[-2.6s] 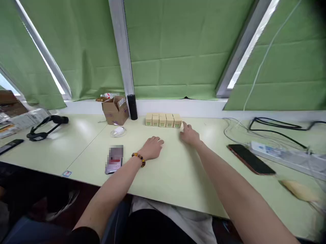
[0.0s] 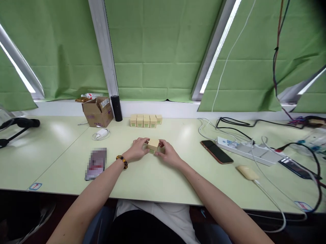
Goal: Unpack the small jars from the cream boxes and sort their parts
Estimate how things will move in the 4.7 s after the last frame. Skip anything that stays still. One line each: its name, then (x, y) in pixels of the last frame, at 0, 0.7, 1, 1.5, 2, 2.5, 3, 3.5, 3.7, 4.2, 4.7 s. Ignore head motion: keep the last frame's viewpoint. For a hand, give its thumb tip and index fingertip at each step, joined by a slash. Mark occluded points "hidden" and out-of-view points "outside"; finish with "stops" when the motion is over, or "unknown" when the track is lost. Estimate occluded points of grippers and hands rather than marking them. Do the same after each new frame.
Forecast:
left hand: (149, 149)/(150, 140) (142, 148)/(148, 143) (141, 146)/(147, 143) (153, 147)/(149, 140) (147, 143)/(152, 137) (150, 145)/(153, 143) (154, 147)/(157, 140) (154, 146)/(154, 138) (155, 146)/(156, 138) (153, 145)/(156, 132) (148, 143)/(154, 131)
right hand: (157, 152)/(158, 141) (157, 151)/(159, 141) (167, 144)/(165, 137) (158, 151)/(156, 142) (155, 144)/(156, 130) (156, 148)/(161, 132) (158, 147)/(164, 130) (171, 135)/(174, 126) (173, 137)/(167, 132) (160, 142)/(159, 144) (163, 137)/(164, 140)

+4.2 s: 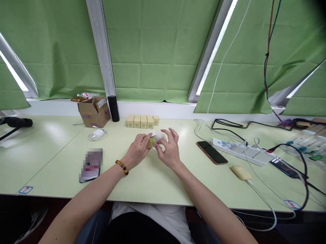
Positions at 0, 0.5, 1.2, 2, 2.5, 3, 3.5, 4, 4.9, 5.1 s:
small cream box: (151, 142) (150, 139) (143, 132) (151, 137) (151, 145) (151, 146) (150, 144) (149, 140) (153, 136) (153, 136)
green jar holder: (153, 142) (155, 138) (160, 142) (157, 149) stops
clear plastic cover: hidden (159, 137) (159, 145) hidden hidden hidden hidden hidden hidden hidden
left hand: (150, 146)/(153, 133) (144, 144)/(150, 132) (144, 139)/(140, 126) (144, 136)/(147, 130) (146, 139)/(147, 134) unknown
right hand: (157, 143)/(156, 145) (159, 138)/(161, 141) (161, 137)/(162, 140) (155, 142)/(153, 140) (157, 140)/(155, 140) (158, 140)/(159, 141) (157, 140)/(157, 140) (152, 146)/(156, 138) (155, 140)/(161, 134) (155, 141)/(161, 134)

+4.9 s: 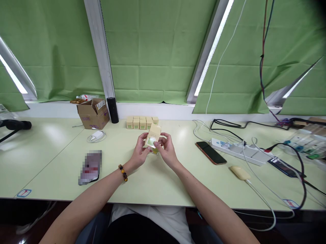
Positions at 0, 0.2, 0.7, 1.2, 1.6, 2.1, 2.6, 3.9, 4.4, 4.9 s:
small cream box: (152, 137) (152, 137) (154, 137) (154, 136) (154, 139) (156, 138) (151, 141) (147, 136) (120, 135) (120, 135)
left hand: (152, 146)/(149, 134) (152, 146)/(149, 135) (153, 149)/(151, 134) (147, 143)/(150, 134) (155, 150)/(150, 134) (151, 142)/(148, 142) (143, 141)/(142, 141) (141, 135)/(139, 138) (117, 134)/(116, 135) (128, 141)/(122, 137)
right hand: (155, 141)/(160, 135) (154, 142)/(160, 135) (156, 140)/(161, 134) (155, 140)/(162, 133) (156, 140)/(163, 132) (156, 141)/(156, 141) (158, 142)/(161, 132) (156, 142)/(156, 144) (158, 142)/(156, 139) (161, 140)/(159, 137)

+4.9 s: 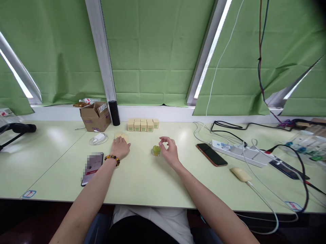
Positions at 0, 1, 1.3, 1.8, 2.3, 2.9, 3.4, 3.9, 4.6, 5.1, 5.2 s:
green jar holder: (156, 150) (157, 149) (153, 150) (150, 153) (139, 142) (140, 145) stops
clear plastic cover: (155, 153) (156, 151) (153, 153) (152, 155) (152, 147) (155, 143) (158, 143) (170, 144) (163, 139) (170, 140) (170, 140)
left hand: (129, 143)/(123, 139) (141, 146)/(143, 144) (149, 149)/(151, 146) (149, 148)/(150, 151) (137, 139)/(137, 141) (138, 141)/(138, 143) stops
right hand: (161, 142)/(159, 139) (156, 153)/(156, 142) (153, 156)/(152, 145) (149, 158)/(149, 147) (150, 150)/(153, 143) (155, 145)/(154, 142) (164, 142)/(160, 138) (172, 139)/(164, 136) (160, 144)/(164, 135) (166, 141)/(172, 137) (167, 142)/(173, 138)

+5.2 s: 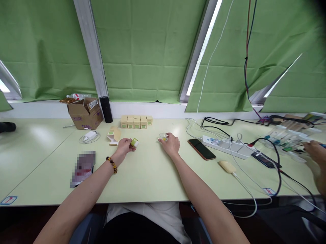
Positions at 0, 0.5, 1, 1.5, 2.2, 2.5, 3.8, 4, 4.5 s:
green jar holder: (133, 142) (133, 142) (139, 140) (147, 139) (140, 140) stops
small white jar: (136, 144) (136, 143) (142, 142) (151, 142) (144, 141) stops
left hand: (132, 139)/(132, 141) (132, 139)/(131, 140) (138, 135)/(136, 139) (141, 142)/(138, 134) (146, 146)/(142, 136) (145, 147)/(142, 138) (142, 145)/(145, 140) stops
right hand: (160, 138)/(166, 135) (161, 138)/(169, 133) (139, 150)/(143, 137) (145, 144)/(148, 136) (146, 143)/(145, 143) (143, 147)/(144, 140) (145, 146)/(143, 140) stops

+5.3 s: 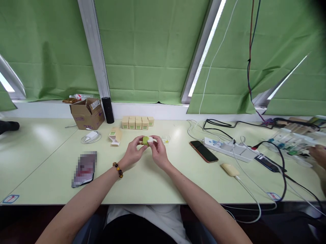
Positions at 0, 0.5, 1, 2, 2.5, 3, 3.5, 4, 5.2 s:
green jar holder: (145, 140) (136, 135) (136, 136) (137, 136) (139, 137) (148, 139) (150, 142) (148, 145) (146, 143)
small white jar: (150, 140) (162, 134) (158, 134) (154, 141) (154, 141) hidden hidden hidden hidden
left hand: (147, 144)/(146, 137) (138, 137)/(136, 132) (137, 137)/(135, 132) (138, 138)/(136, 133) (140, 140)/(139, 133) (144, 145)/(143, 134) (142, 143)/(145, 135) (144, 145)/(146, 142) (143, 143)/(143, 143)
right hand: (151, 141)/(151, 138) (165, 132)/(162, 133) (158, 134)/(160, 127) (156, 143)/(155, 136) (149, 143)/(149, 131) (147, 144)/(147, 135) (156, 135)/(146, 144) (152, 136)/(146, 150) (145, 148)/(146, 138)

